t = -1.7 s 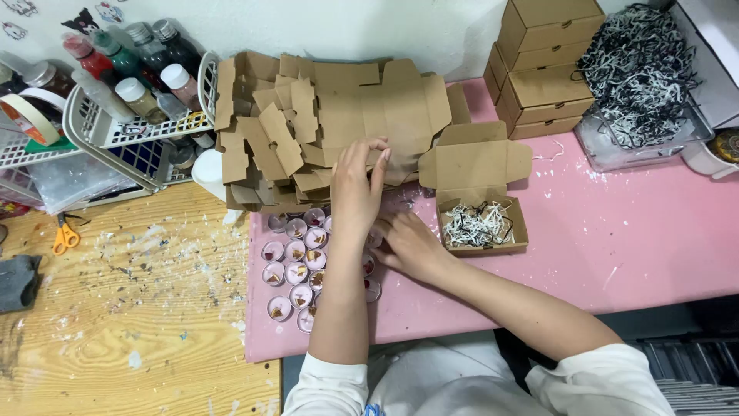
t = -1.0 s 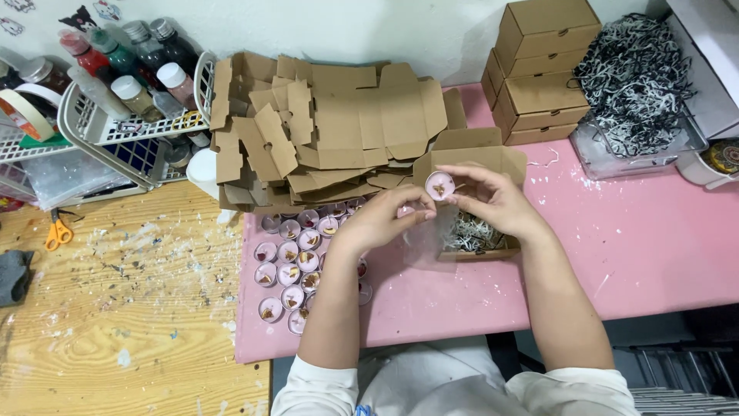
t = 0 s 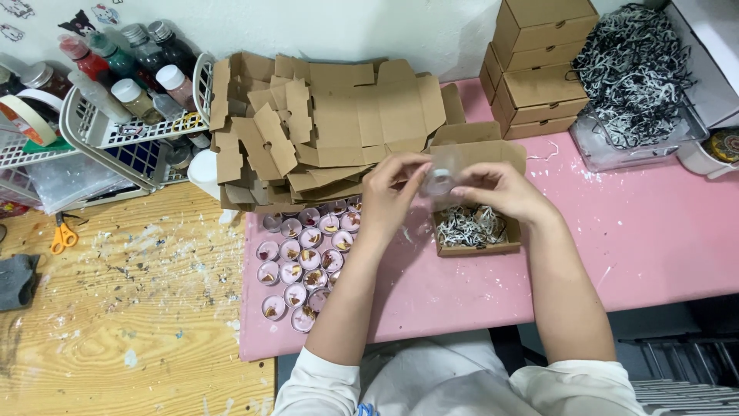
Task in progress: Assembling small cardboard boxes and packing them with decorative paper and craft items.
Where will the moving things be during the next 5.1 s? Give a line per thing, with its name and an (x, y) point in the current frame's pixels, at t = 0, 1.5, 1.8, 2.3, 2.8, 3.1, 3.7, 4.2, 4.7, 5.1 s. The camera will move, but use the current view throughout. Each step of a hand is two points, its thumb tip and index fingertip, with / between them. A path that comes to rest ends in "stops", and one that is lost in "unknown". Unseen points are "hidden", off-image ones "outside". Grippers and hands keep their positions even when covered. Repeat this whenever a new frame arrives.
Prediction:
small brown cardboard box: (477, 214) (477, 214) (470, 212) (481, 192) (483, 163) (481, 161) (461, 141) (451, 144) (441, 144) (438, 144)
pink tealight candle with brown petals: (439, 180) (468, 223) (466, 226) (480, 210) (480, 179) (474, 176) (454, 150) hidden hidden hidden
clear plastic bag: (440, 178) (473, 223) (470, 224) (483, 207) (482, 178) (476, 174) (454, 149) hidden hidden hidden
left hand: (427, 171)/(427, 161) (440, 223)/(438, 203) (455, 233)/(415, 195) (462, 247)/(442, 176) (465, 220)/(442, 145) (462, 205)/(407, 142) (442, 174)/(406, 121) (436, 174)/(396, 127) (414, 155)/(399, 125) (408, 158)/(404, 139)
right hand: (460, 196)/(452, 186) (494, 217)/(490, 205) (491, 224)/(499, 185) (509, 193)/(513, 188) (533, 134)/(518, 140) (524, 131)/(532, 117) (473, 172)/(487, 127) (483, 155)/(493, 118) (467, 157)/(472, 130) (473, 154)/(465, 142)

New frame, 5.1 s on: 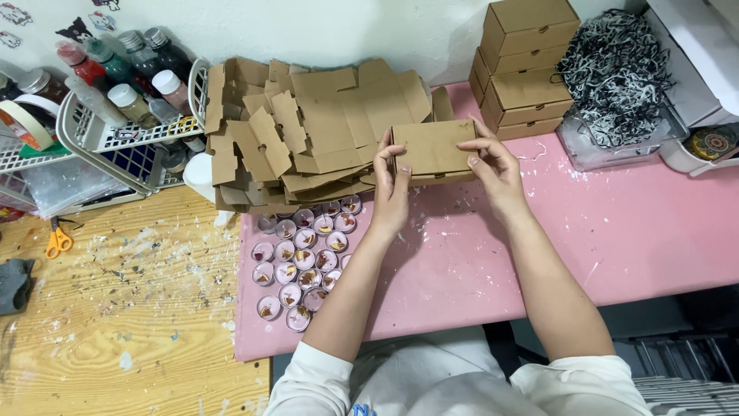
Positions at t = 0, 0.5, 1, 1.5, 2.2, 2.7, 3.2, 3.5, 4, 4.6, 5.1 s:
small brown cardboard box: (435, 150) (455, 151) (501, 122) (559, 66) (557, 60) (537, 59) stops
small brown cardboard box: (352, 116) (352, 116) (352, 116) (352, 116) (352, 116) (340, 105) (332, 102) (333, 105) (328, 104) (364, 110) (455, 85)
white paper strand: (533, 154) (533, 154) (533, 154) (533, 154) (533, 154) (506, 157) (488, 160) (564, 101) hidden hidden hidden
left hand: (405, 164)/(402, 145) (451, 191)/(407, 138) (474, 160)/(438, 106) (524, 103)/(484, 52) (491, 117)/(477, 78) (377, 153)/(372, 135) (356, 153)/(358, 153) (350, 162)/(359, 157) (363, 154)/(352, 137) (382, 135)/(375, 146) (460, 177)/(460, 154)
right hand: (469, 160)/(462, 148) (496, 138)/(495, 128) (579, 87)/(582, 47) (588, 102)/(588, 103) (502, 109)/(532, 65) (492, 151)/(493, 131) (496, 167)/(493, 160) (595, 88)/(602, 81) (571, 96)/(569, 85) (385, 200)/(392, 144) (456, 159)/(449, 151)

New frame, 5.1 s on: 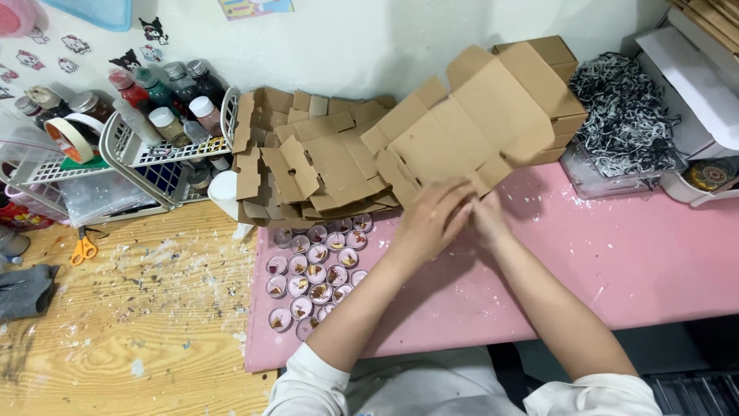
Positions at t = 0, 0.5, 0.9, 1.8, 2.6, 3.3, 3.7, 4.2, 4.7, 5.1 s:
small brown cardboard box: (468, 129) (478, 137) (472, 163) (458, 177) (461, 193) (444, 168) (444, 168) (453, 199) (453, 218) (448, 229)
left hand: (470, 209)/(470, 188) (417, 187)/(391, 171) (428, 218)/(403, 154) (445, 214)/(403, 148) (444, 242)/(410, 160) (428, 200)/(392, 161) (416, 208)/(412, 183) (417, 195)/(426, 196) (424, 201)/(424, 205) (432, 214)/(388, 181)
right hand: (465, 192)/(458, 185) (494, 180)/(490, 167) (498, 186)/(513, 159) (543, 202)/(506, 159) (523, 206)/(483, 156) (466, 209)/(499, 149) (459, 212)/(485, 154) (504, 182)/(481, 190) (477, 179)/(474, 171) (458, 195)/(479, 180)

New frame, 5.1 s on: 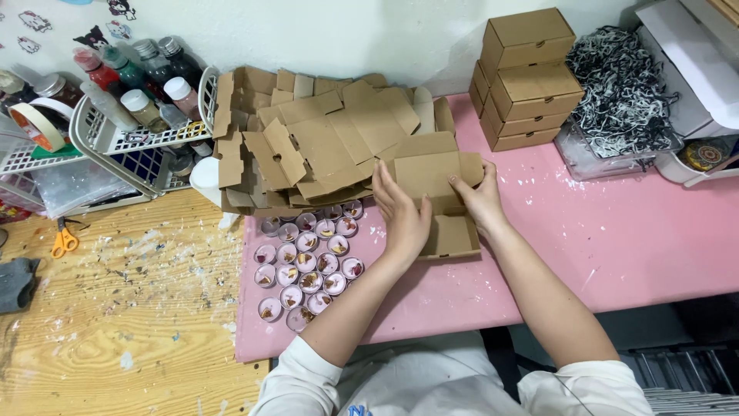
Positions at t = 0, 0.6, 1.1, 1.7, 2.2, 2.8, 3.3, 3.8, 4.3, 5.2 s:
small brown cardboard box: (442, 214) (452, 220) (450, 228) stops
clump of black and white shredded paper: hidden hidden (636, 120) (551, 147) (483, 152) (438, 196) (443, 230) (448, 247) (453, 244) (460, 241)
left hand: (425, 196)/(379, 164) (439, 206)/(431, 180) (505, 198)/(499, 167) (532, 154)/(537, 133) (462, 157)/(472, 138) (425, 197)/(433, 179) (427, 240)/(439, 204) (434, 237)/(437, 219) (441, 235)/(442, 220) (447, 255)/(447, 249)
right hand: (452, 176)/(473, 159) (630, 128)/(676, 107) (628, 129)/(660, 109) (546, 169)/(552, 148) (656, 107)/(638, 115) (499, 184)/(500, 131) (466, 237)/(455, 213) (452, 254)/(446, 228) (467, 235)/(461, 221) (610, 133)/(609, 133)

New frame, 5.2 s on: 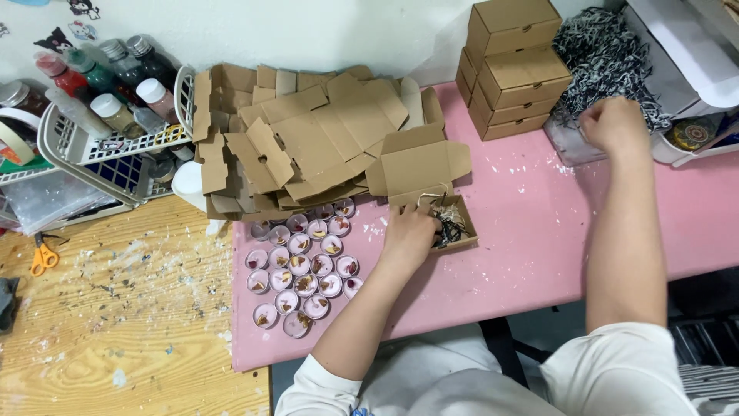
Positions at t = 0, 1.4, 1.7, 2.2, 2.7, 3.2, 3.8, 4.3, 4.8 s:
clear plastic bag: hidden (459, 172) (440, 181) (425, 173) (426, 178) (424, 176) (412, 172) (417, 171) (419, 189)
left hand: (434, 240)/(433, 235) (432, 191)/(412, 161) (418, 187)/(417, 183) (402, 180)/(399, 178) (403, 183)/(400, 181) (400, 181)/(398, 179) (393, 176)/(382, 175) (403, 184)/(385, 172) (416, 202)/(401, 157)
right hand: (588, 110)/(587, 110) (489, 158)/(485, 136) (497, 146)/(490, 145) (621, 96)/(624, 92) (594, 97)/(595, 88) (483, 151)/(505, 149) (584, 116)/(617, 83) (425, 174)/(426, 138) (436, 185)/(439, 179)

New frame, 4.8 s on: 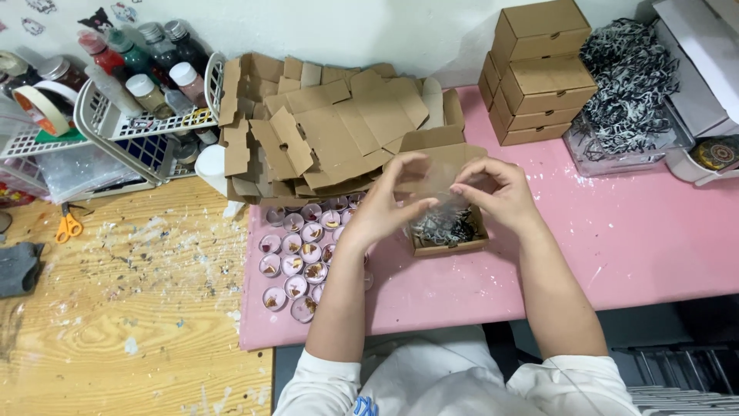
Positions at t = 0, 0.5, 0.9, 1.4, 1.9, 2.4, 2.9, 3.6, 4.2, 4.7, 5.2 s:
clear plastic bag: (440, 192) (437, 236) (391, 174) (382, 148) (412, 204) (439, 235) (435, 240) (432, 211) (446, 178) (449, 207) (443, 229)
pink tealight candle with red petal: hidden (365, 283) (365, 283) (372, 281) (461, 175) (453, 174) (439, 195) (433, 206) (446, 183) (443, 211) (436, 230)
left hand: (437, 204)/(426, 159) (425, 201)/(424, 195) (369, 160)/(365, 158) (375, 161)/(367, 157) (388, 178)/(389, 177) (431, 213)/(432, 206) (430, 214)/(429, 203) (427, 189)/(426, 183) (415, 186)/(412, 164) (421, 199)/(416, 199) (416, 227)/(409, 219)
right hand: (457, 189)/(461, 183) (446, 209)/(435, 193) (416, 233)/(426, 218) (376, 296)/(380, 268) (465, 195)/(468, 161) (464, 185)/(459, 155) (453, 201)/(440, 182) (451, 201)/(442, 175) (477, 172)/(476, 160) (474, 195)/(470, 176) (459, 224)/(460, 212)

